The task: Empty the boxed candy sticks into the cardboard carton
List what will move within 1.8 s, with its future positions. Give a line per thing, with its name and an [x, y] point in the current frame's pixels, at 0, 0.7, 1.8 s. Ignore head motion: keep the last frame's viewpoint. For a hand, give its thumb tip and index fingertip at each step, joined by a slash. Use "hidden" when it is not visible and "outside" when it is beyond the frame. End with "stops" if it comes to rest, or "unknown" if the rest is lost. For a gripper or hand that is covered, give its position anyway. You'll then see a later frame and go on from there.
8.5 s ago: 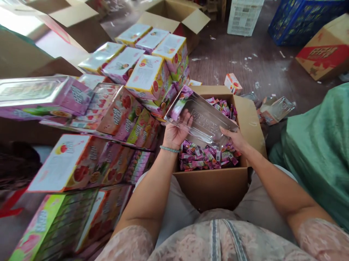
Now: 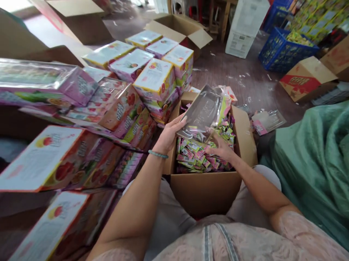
left hand: [187, 119]/[188, 114] [192, 121]/[190, 115] [177, 115]/[178, 109]
right hand: [207, 144]/[203, 129] [198, 151]/[205, 145] [193, 133]/[198, 137]

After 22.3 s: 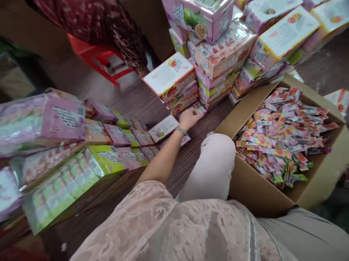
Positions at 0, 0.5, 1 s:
purple clear-top candy box: [184, 140] [178, 138] [192, 150]
left hand: [204, 116]/[199, 119] [183, 148]/[177, 131] [190, 144]/[178, 135]

